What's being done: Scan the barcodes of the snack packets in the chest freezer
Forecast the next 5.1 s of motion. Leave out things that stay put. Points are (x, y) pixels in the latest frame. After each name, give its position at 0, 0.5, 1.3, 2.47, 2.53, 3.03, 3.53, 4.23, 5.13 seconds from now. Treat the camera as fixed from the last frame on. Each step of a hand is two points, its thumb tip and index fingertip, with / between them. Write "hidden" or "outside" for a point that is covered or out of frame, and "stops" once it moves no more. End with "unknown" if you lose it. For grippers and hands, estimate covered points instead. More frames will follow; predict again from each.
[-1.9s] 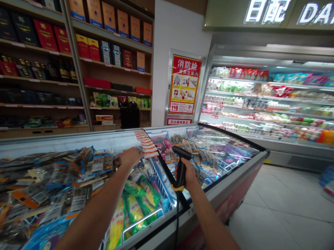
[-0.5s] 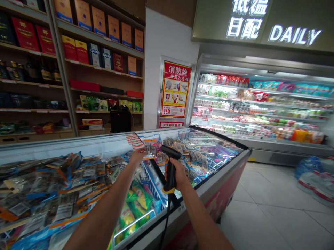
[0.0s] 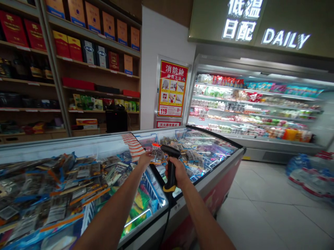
black and yellow barcode scanner: (171, 167) (176, 165) (163, 168) (164, 171) (164, 171) (167, 167) (168, 163) (171, 167) (161, 162)
right hand: (171, 157)/(167, 162) (176, 156)/(174, 162) (163, 160)/(161, 167) (164, 161)/(161, 167) (164, 161)/(161, 168) (167, 158)/(164, 164) (167, 154)/(164, 159) (170, 157)/(166, 162) (161, 155)/(160, 159)

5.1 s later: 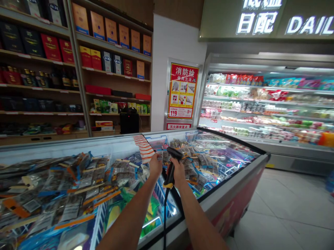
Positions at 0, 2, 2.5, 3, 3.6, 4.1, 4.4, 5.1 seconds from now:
black and yellow barcode scanner: (172, 165) (170, 167) (171, 167) (119, 172) (75, 183) (92, 195) (93, 195) (99, 195)
small clear snack packet: hidden hidden hidden hidden (120, 167) (140, 160) (138, 161) (146, 159)
left hand: (160, 160)/(161, 156) (137, 166)/(136, 162) (156, 162)/(157, 157) (121, 163)/(129, 167) (81, 173)/(87, 181) (98, 188)/(101, 197) (99, 189)/(102, 198) (103, 193)/(104, 201)
right hand: (171, 157)/(170, 162) (172, 161)/(166, 164) (172, 160)/(167, 164) (125, 159)/(118, 167) (125, 164)/(130, 163) (145, 161)/(147, 161) (143, 162)/(145, 163) (150, 152)/(149, 152)

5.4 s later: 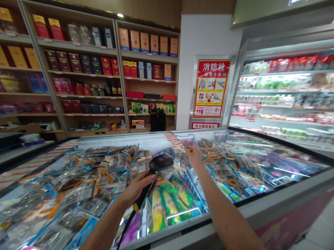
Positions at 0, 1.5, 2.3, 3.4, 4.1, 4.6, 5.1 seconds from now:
black and yellow barcode scanner: (153, 177) (122, 170) (139, 176) (137, 174) (132, 175) (138, 174) (147, 167)
orange-edged snack packet: hidden hidden hidden hidden (168, 157) (182, 151) (184, 150)
left hand: (157, 176)/(156, 182) (126, 166)/(130, 172) (144, 172)/(146, 178) (141, 170)/(144, 176) (136, 170)/(136, 179) (142, 170)/(144, 179) (149, 163)/(152, 169)
right hand: (185, 148)/(183, 149) (147, 178)/(145, 163) (183, 154)/(184, 154) unknown

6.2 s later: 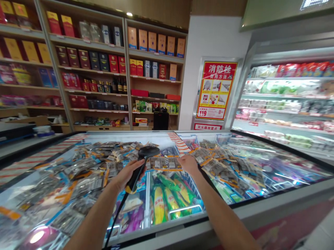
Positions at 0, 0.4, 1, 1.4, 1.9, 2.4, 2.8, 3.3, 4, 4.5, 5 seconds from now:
black and yellow barcode scanner: (141, 163) (145, 167) (147, 167) (145, 166) (137, 163) (132, 165) (132, 165) (145, 169) (142, 168) (136, 167) (120, 173)
orange-edged snack packet: (174, 163) (184, 152) (187, 151) (188, 150) hidden hidden hidden hidden hidden hidden hidden
orange-edged snack packet: hidden hidden hidden hidden (160, 163) (160, 163) (162, 161) (178, 152) (179, 152) (190, 146) hidden
left hand: (145, 161)/(145, 169) (151, 163)/(150, 171) (151, 165)/(152, 170) (148, 162)/(150, 168) (140, 159)/(142, 169) (137, 160)/(138, 169) (137, 161)/(138, 169) (150, 168)/(149, 173) (145, 164)/(147, 171) (140, 162)/(141, 169) (125, 167)/(126, 172)
right hand: (180, 157)/(183, 158) (186, 156)/(188, 156) (189, 156)/(192, 156) (190, 154)/(192, 154) (211, 151)/(216, 147) (166, 160)/(171, 163) (166, 163)/(169, 162) (181, 155)/(182, 155) (182, 155)/(183, 155) (193, 151)/(195, 150) (206, 152)/(208, 148)

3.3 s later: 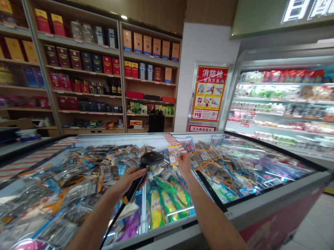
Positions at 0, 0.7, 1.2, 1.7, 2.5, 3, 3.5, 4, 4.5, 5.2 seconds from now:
black and yellow barcode scanner: (142, 172) (139, 172) (133, 170) (116, 177) (116, 180) (123, 179) (122, 178) (122, 179) (114, 180) (89, 188)
orange-edged snack packet: (175, 154) (176, 154) (187, 148) hidden hidden hidden hidden hidden hidden hidden
blue-edged snack packet: hidden hidden hidden hidden (153, 166) (162, 159) (162, 157) (166, 156) hidden hidden
left hand: (147, 171)/(147, 176) (142, 167)/(144, 174) (137, 165)/(138, 173) (121, 171)/(122, 176) (122, 172)/(123, 183) (127, 173)/(129, 182) (125, 172)/(130, 177) (125, 172)/(129, 178) (120, 172)/(120, 180) (98, 177)/(99, 186)
right hand: (177, 157)/(179, 157) (179, 157)/(180, 157) (190, 153)/(191, 152) (202, 153)/(204, 150) (156, 168)/(158, 166) (165, 162)/(167, 162) (167, 161)/(167, 161) (169, 159)/(170, 158) (206, 152)/(208, 149) (136, 165)/(143, 162)

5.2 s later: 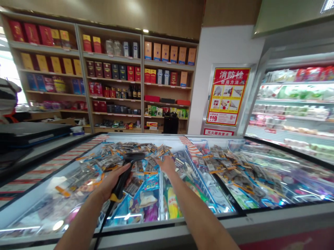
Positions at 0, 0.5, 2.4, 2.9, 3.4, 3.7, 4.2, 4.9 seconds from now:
black and yellow barcode scanner: (125, 173) (146, 173) (147, 173) (148, 173) (150, 173) (149, 172) (142, 170) (64, 177)
blue-edged snack packet: hidden hidden hidden (187, 155) (185, 157) (184, 156) (193, 152) hidden
left hand: (131, 165)/(131, 173) (151, 166)/(151, 174) (150, 167)/(152, 177) (152, 168)/(153, 176) (153, 169)/(155, 174) (152, 168)/(153, 175) (145, 164)/(148, 169) (68, 172)/(77, 172)
right hand: (157, 161)/(161, 159) (185, 157)/(185, 157) unknown

